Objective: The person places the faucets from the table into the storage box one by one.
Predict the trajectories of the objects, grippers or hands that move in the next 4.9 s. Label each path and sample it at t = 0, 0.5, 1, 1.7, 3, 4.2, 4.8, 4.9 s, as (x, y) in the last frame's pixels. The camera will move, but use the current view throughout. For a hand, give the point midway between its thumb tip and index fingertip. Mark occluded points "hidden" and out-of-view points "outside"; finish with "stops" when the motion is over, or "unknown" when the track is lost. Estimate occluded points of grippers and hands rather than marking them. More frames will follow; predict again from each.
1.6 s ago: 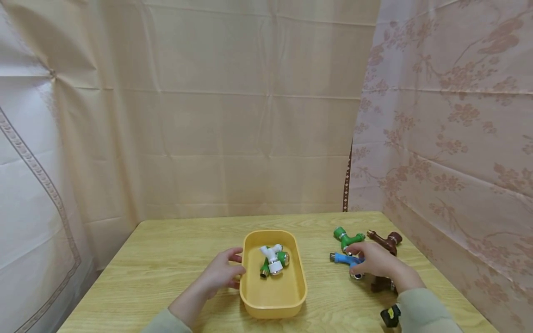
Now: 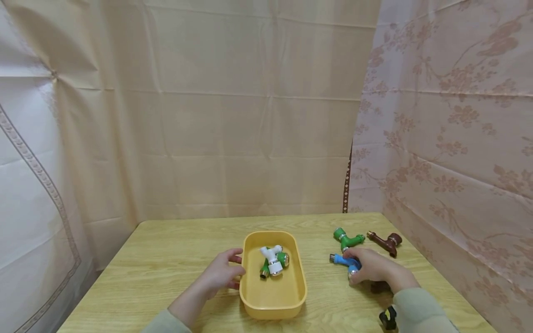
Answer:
blue faucet: (347, 262) (347, 262) (346, 260) (347, 249) (317, 240) (288, 252) (276, 259) (276, 260)
right hand: (345, 269) (344, 270) (344, 267) (343, 255) (313, 247) (285, 261) (275, 269) (275, 270)

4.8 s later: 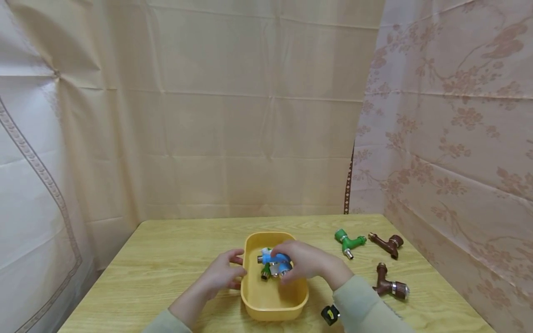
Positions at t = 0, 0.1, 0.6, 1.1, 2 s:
blue faucet: (277, 260) (277, 261) (281, 274) (282, 289) (282, 289)
right hand: (276, 270) (276, 271) (276, 268) (283, 260) (310, 245)

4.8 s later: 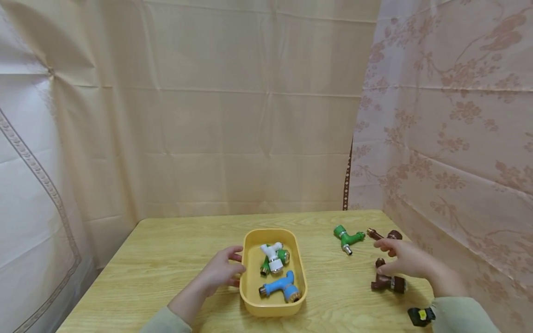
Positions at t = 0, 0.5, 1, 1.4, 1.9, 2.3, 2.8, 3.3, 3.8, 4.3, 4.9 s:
brown faucet: (386, 281) (386, 281) (385, 281) (386, 281) (386, 282) (386, 281) (386, 281) (383, 278) (378, 272) (371, 267) (360, 260)
right hand: (375, 257) (379, 263) (379, 270) (379, 273) (380, 277) (382, 278) (383, 278) (380, 275) (376, 271) (368, 264) (356, 259)

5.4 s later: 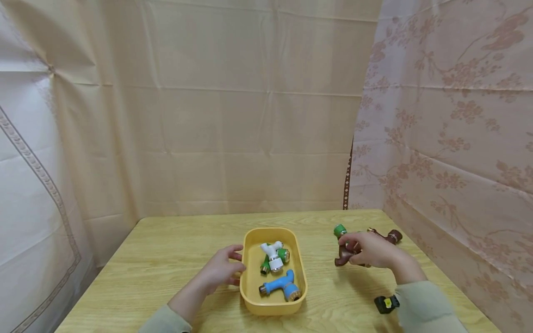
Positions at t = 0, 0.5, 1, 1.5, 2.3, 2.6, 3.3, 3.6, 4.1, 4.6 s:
brown faucet: (347, 254) (335, 249) (321, 246) (308, 245) (291, 247) (285, 250) (270, 258) (266, 263) (258, 279) (258, 279)
right hand: (343, 253) (330, 249) (317, 246) (305, 246) (288, 247) (283, 249) (268, 259) (265, 263) (262, 264) (267, 257)

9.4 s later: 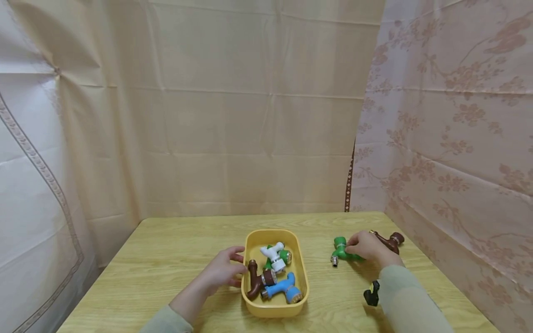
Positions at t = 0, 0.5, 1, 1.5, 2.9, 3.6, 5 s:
green faucet: (342, 252) (345, 253) (345, 253) (344, 252) (344, 248) (342, 244) (327, 235)
right hand: (347, 249) (348, 241) (351, 249) (351, 255) (352, 253) (350, 249) (333, 238)

